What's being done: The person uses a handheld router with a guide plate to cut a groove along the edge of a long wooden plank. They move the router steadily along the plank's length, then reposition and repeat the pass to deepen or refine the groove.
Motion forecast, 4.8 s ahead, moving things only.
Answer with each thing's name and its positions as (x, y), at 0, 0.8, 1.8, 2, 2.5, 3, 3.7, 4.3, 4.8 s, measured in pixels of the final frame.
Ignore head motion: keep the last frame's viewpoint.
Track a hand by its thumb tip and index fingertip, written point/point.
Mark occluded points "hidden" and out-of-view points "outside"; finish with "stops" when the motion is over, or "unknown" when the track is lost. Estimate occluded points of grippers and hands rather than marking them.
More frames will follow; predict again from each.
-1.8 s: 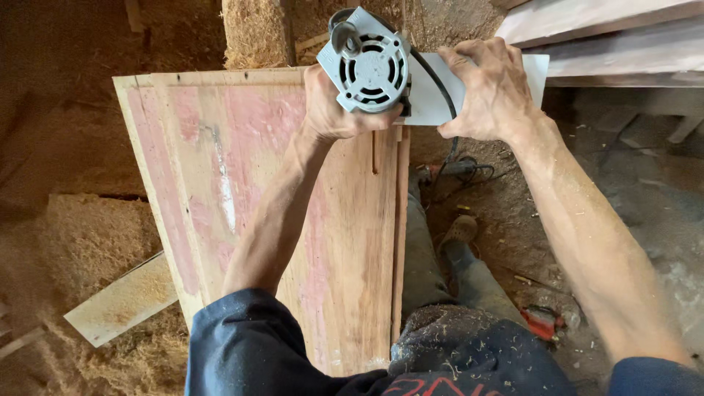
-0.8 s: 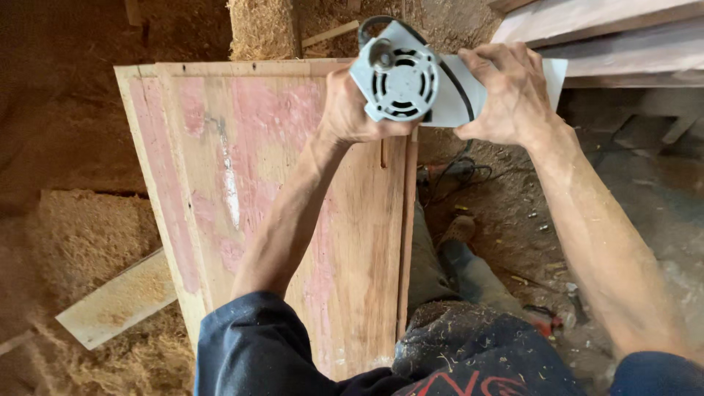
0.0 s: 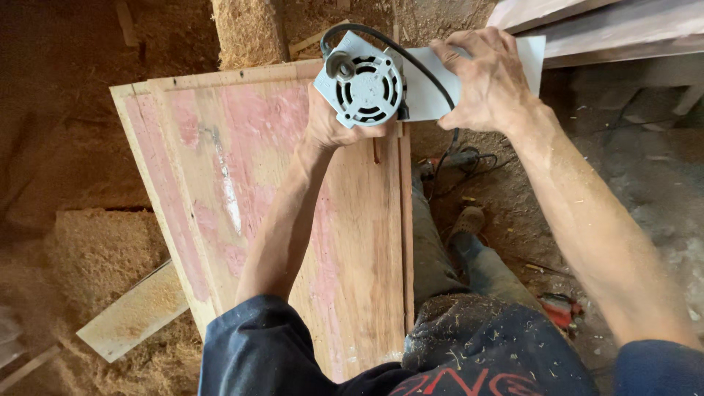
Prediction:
grey handheld router with guide plate: (374, 90) (364, 115) (363, 182) (360, 192) (367, 209) (371, 221) (378, 219) (385, 253) (379, 257)
left hand: (390, 121)/(373, 74) (384, 137)/(371, 90) (321, 193)/(326, 186) (317, 192)/(326, 189) (325, 189)/(333, 188) (350, 204)/(348, 203) (392, 243)/(378, 223) (398, 287)/(387, 264) (356, 259)/(379, 247)
right hand: (448, 131)/(439, 46) (443, 143)/(428, 68) (444, 187)/(432, 122) (444, 198)/(430, 134) (442, 223)/(428, 161) (443, 238)/(431, 177) (446, 234)/(432, 178) (447, 260)/(435, 207) (447, 276)/(432, 224)

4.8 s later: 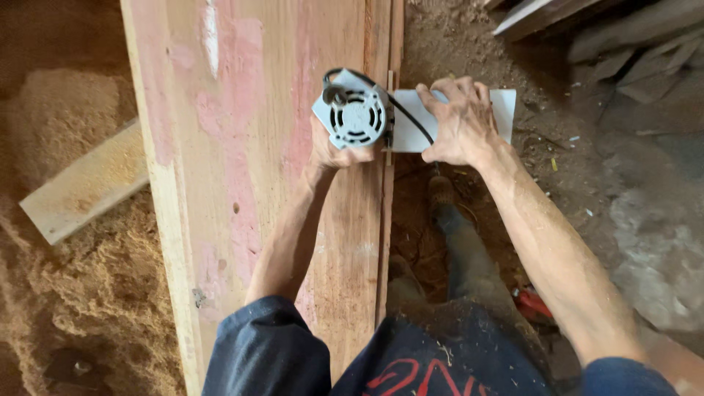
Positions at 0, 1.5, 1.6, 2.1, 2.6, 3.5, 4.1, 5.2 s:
grey handheld router with guide plate: (364, 118) (368, 124) (370, 120) (371, 133) (362, 172) (355, 205) (356, 233) (355, 289)
left hand: (339, 100)/(365, 95) (358, 136)/(359, 102) (378, 144)/(365, 104) (378, 157)/(364, 120) (364, 201)/(357, 160) (357, 213)/(349, 187) (353, 243)/(345, 212) (362, 311)/(351, 282)
right hand: (434, 158)/(423, 92) (431, 163)/(428, 92) (432, 162)/(427, 93) (429, 172)/(424, 107) (424, 202)/(419, 137) (419, 232)/(414, 172) (420, 257)/(411, 199) (417, 312)/(408, 261)

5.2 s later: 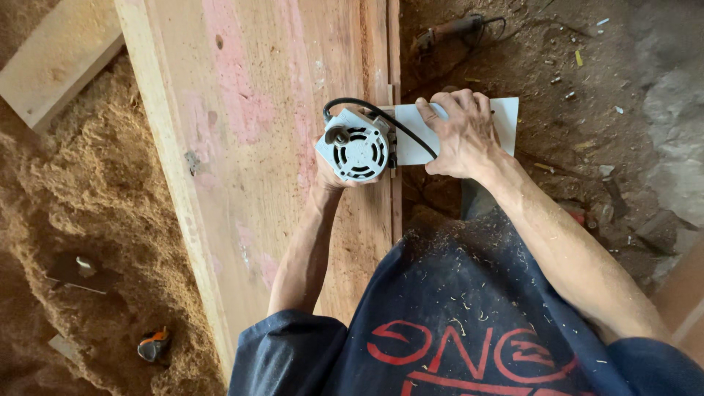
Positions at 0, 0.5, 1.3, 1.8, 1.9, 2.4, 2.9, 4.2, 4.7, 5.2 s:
grey handheld router with guide plate: (364, 145) (369, 150) (372, 156) (358, 179) (357, 182) (359, 194) (362, 214) (368, 268) (372, 296) (375, 316)
left hand: (374, 169)/(359, 140) (363, 172)/(362, 126) (384, 187)/(370, 143) (332, 161)/(349, 153) (330, 166)/(348, 158) (367, 202)/(363, 178) (370, 219)/(371, 198) (370, 274)/(373, 258) (383, 317)/(376, 296) (378, 339)/(378, 321)
right hand: (436, 168)/(423, 102) (435, 183)/(426, 117) (435, 185)/(426, 122) (433, 204)/(420, 144) (432, 207)/(419, 149) (432, 219)/(421, 162) (433, 241)/(422, 189) (431, 287)/(420, 239) (432, 309)/(421, 265) (432, 325)/(421, 285)

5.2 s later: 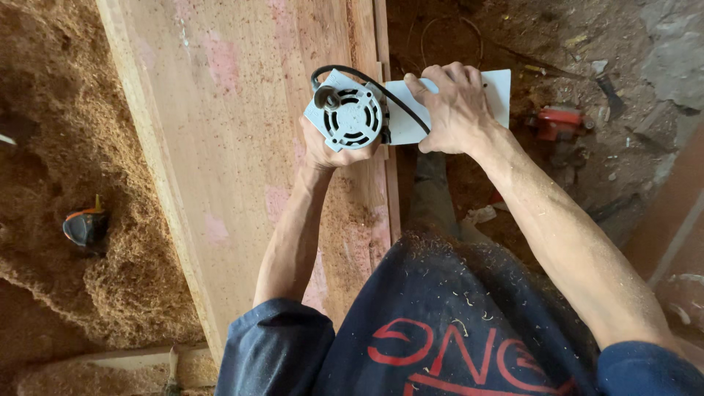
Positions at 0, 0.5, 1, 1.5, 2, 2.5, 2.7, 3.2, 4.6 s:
grey handheld router with guide plate: (356, 116) (359, 140) (361, 168) (358, 180) (366, 185) (379, 153) (375, 103) (364, 52) outside
left hand: (360, 117)/(359, 97) (378, 163)/(365, 129) (377, 189)/(359, 154) (345, 174)/(356, 155) (329, 171)/(364, 156) (381, 184)/(357, 127) (370, 128)/(350, 80) (363, 74)/(354, 47) outside
right hand: (428, 146)/(412, 82) (429, 168)/(413, 104) (429, 190)/(414, 129) (427, 201)/(412, 141) (422, 205)/(412, 143) (429, 181)/(417, 117) (427, 146)/(413, 77) (407, 107)/(409, 32) outside

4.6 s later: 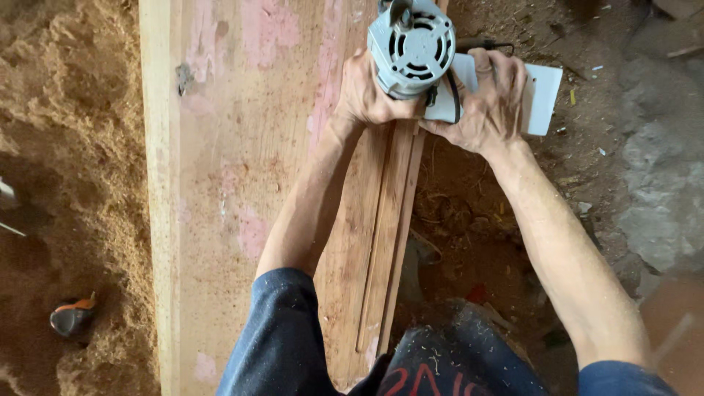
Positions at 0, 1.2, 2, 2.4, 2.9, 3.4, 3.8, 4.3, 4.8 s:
grey handheld router with guide plate: (420, 62) (429, 13) (410, 34) (410, 37) (405, 30) outside outside outside outside
left hand: (417, 90)/(411, 64) (428, 34)/outside (407, 34)/(406, 8) (413, 27)/outside (403, 38)/(398, 11) outside outside outside outside
right hand: (422, 129)/(464, 91) (437, 51)/outside (433, 59)/outside (430, 71)/(448, 4) (432, 55)/outside outside outside outside outside

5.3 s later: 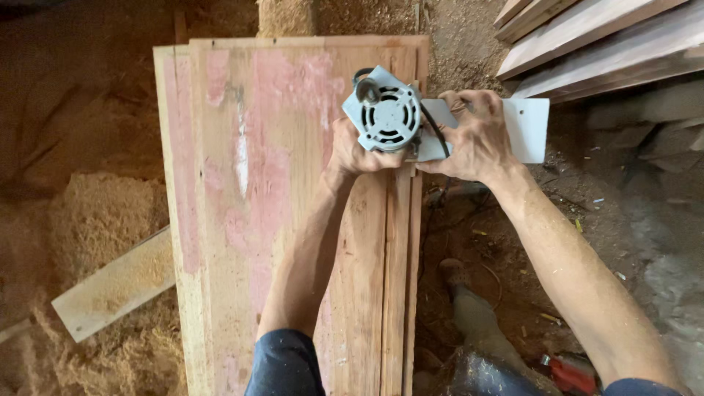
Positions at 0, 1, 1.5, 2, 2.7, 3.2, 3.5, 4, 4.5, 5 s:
grey handheld router with guide plate: (393, 118) (397, 29) (401, 12) (485, 268) outside outside outside outside outside outside
left hand: (402, 143)/(399, 117) (408, 48)/(408, 29) (406, 27)/outside (454, 293)/(461, 243) outside outside outside outside outside outside
right hand: (419, 176)/(426, 124) (425, 105)/(441, 54) (418, 85)/(430, 16) (466, 261)/(476, 236) outside/(518, 387) outside outside outside outside outside

